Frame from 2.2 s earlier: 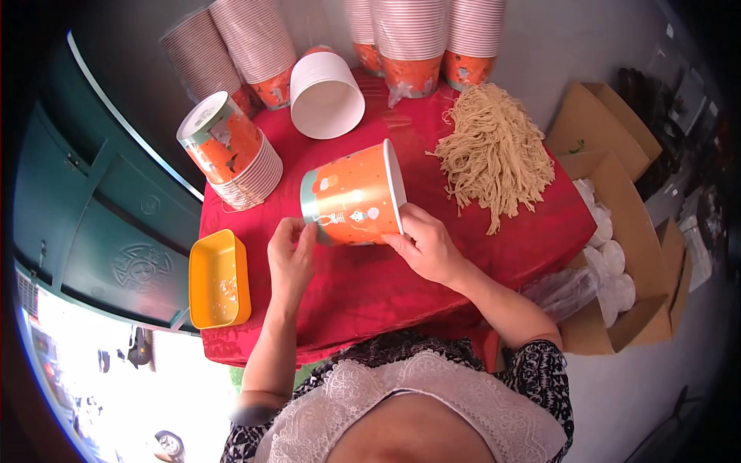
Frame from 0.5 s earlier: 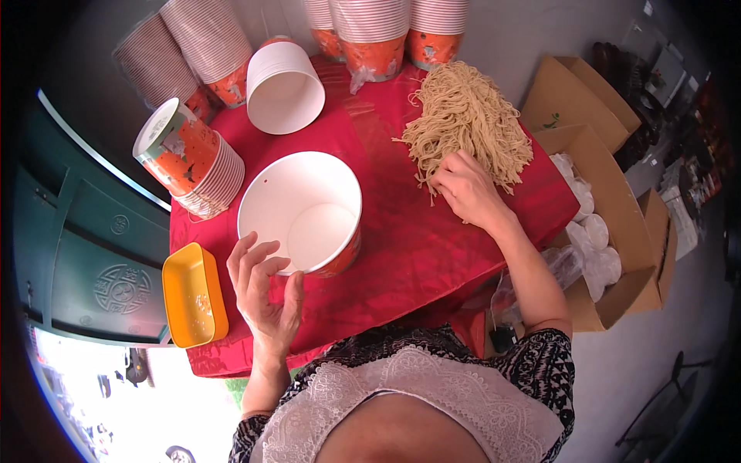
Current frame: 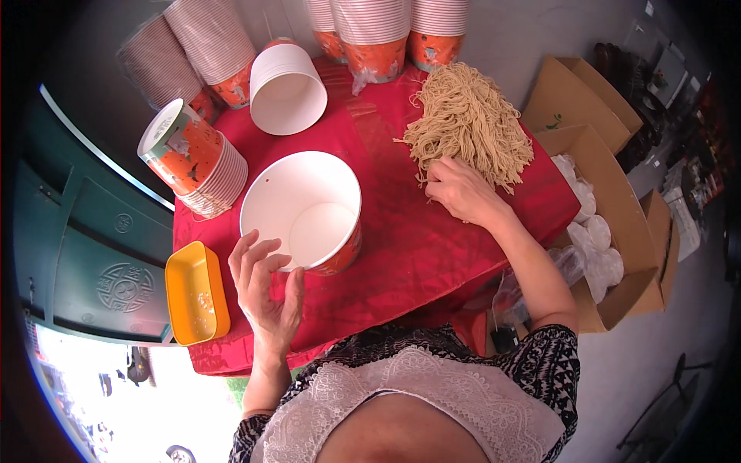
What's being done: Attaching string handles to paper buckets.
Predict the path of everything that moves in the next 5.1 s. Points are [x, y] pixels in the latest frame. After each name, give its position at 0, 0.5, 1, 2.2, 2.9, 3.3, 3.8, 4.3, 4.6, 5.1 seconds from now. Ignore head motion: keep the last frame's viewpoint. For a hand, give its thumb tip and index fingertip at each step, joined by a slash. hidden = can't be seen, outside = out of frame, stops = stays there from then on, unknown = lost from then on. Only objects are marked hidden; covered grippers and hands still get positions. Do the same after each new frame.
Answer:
single tan string: [430, 194] [411, 218] [402, 230] [399, 268] [414, 242] stops
left hand: [298, 268]/[285, 262] [290, 279]/[278, 266] [358, 283]/[356, 298] [334, 302]/[334, 304] [255, 278]/[253, 281] [265, 258]/[265, 252] [316, 249]/[333, 230] [315, 244]/[328, 227] [317, 245]/[330, 228] [322, 248]/[336, 232]
right hand: [438, 195]/[438, 195] [412, 218]/[415, 216] [366, 286]/[371, 286] [357, 308]/[371, 311] [362, 261]/[373, 268] [356, 258]/[369, 262] [353, 260]/[363, 262] [351, 252]/[357, 252] stops

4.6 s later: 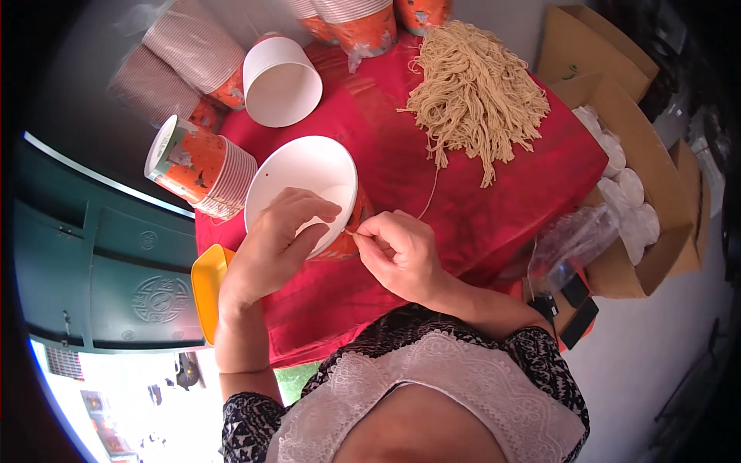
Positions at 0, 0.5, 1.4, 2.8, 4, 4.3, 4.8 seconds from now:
single tan string: [420, 216] [419, 216] [377, 205] [389, 209] stops
clear plastic bag: [572, 242] [572, 242] [571, 243] [619, 189] [607, 223] stops
left hand: [321, 232]/[332, 213] [326, 235]/[339, 216] [279, 223]/[286, 225] [288, 228]/[292, 232] [312, 229]/[311, 227] [307, 228]/[308, 230] [318, 223]/[312, 226]
right hand: [358, 237]/[364, 239] [353, 234]/[363, 238] [603, 229]/[608, 245] [576, 211]/[577, 210] [552, 222]/[564, 230] [453, 248]/[450, 235] [364, 238]/[366, 235]

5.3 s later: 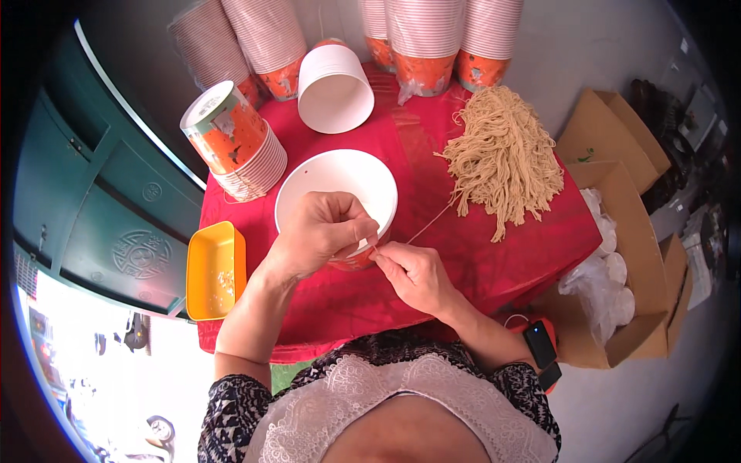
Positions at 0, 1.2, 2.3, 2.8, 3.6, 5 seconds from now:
single tan string: [415, 237] [393, 207] [386, 211] [384, 213] [392, 201] [424, 212]
left hand: [370, 228]/[366, 233] [377, 224]/[374, 226] [378, 234]/[373, 229] [375, 230]/[374, 222] [373, 229]/[364, 219] [359, 245]/[359, 241]
right hand: [378, 258]/[379, 257] [401, 231]/[397, 216] [394, 220]/[392, 212] [391, 218]/[389, 212] [385, 224]/[383, 217] [383, 226]/[386, 224]

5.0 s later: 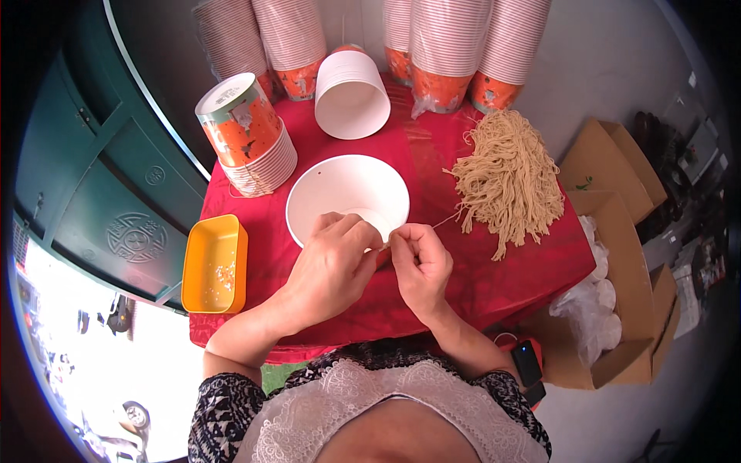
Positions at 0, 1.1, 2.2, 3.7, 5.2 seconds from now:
orange paper bucket with white interior: [347, 210] [347, 210] [347, 210] [347, 210] [332, 212]
single tan string: [435, 226] [438, 226] [431, 230] [404, 247] [412, 195]
left hand: [370, 252]/[371, 248] [371, 250]/[377, 242] [374, 236]/[373, 232] [359, 250]/[359, 251] [326, 274]/[331, 266]
right hand: [393, 236]/[396, 235] [389, 236]/[392, 232] [385, 243]/[386, 240] [412, 242]/[425, 246] [475, 222]/[481, 225]

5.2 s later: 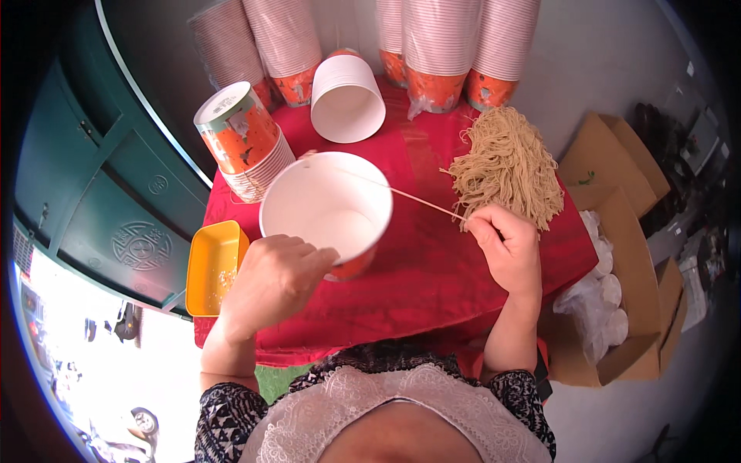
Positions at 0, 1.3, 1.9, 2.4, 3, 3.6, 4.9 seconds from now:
single tan string: [405, 196] [364, 212] [358, 210] [356, 208] [359, 207] [354, 209] [351, 211]
left hand: [323, 276]/[326, 268] [369, 293]/[370, 287] [311, 242]/[312, 236] [322, 232]/[323, 226] [348, 238]/[352, 234] [341, 238]/[339, 240] [358, 226]/[357, 232]
right hand: [469, 220]/[475, 223] [384, 296]/[381, 272] [380, 250]/[389, 257] [373, 248]/[383, 252] [366, 242]/[371, 241] [365, 245]/[368, 240] [377, 217]/[376, 206]

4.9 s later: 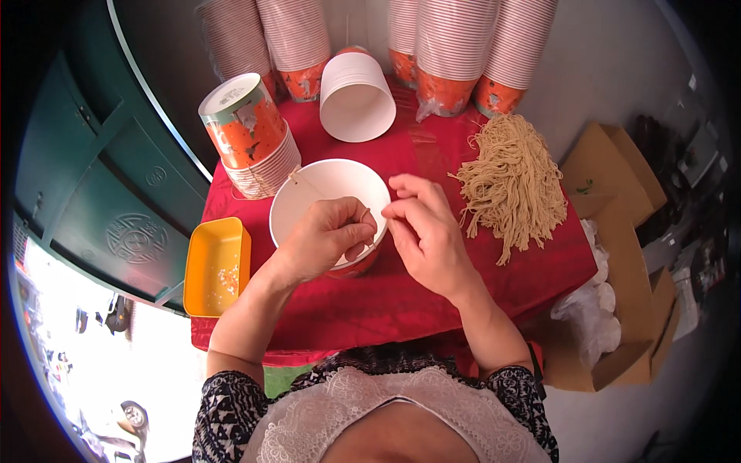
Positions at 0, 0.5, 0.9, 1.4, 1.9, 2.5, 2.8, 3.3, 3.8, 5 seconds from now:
single tan string: [365, 214] [368, 213] [372, 212] [371, 216] [375, 217] [378, 220] [379, 221] [380, 224] [376, 224] [369, 229]
left hand: [370, 229]/[369, 236] [370, 227]/[369, 227] [373, 226]/[370, 226] [378, 234]/[374, 231] [372, 233]/[362, 229] [371, 239]/[365, 234] [372, 235]/[362, 232] [373, 232]/[361, 230] [370, 227]/[362, 224] [358, 217]/[349, 219]
right hand: [392, 222]/[392, 211] [382, 232]/[384, 221] [385, 233]/[388, 229] [388, 235]/[390, 230] [386, 227]/[380, 216] [383, 232]/[382, 227] [383, 231]/[384, 228] [387, 231]/[391, 221] [384, 229]/[392, 228] [386, 239]/[389, 240]

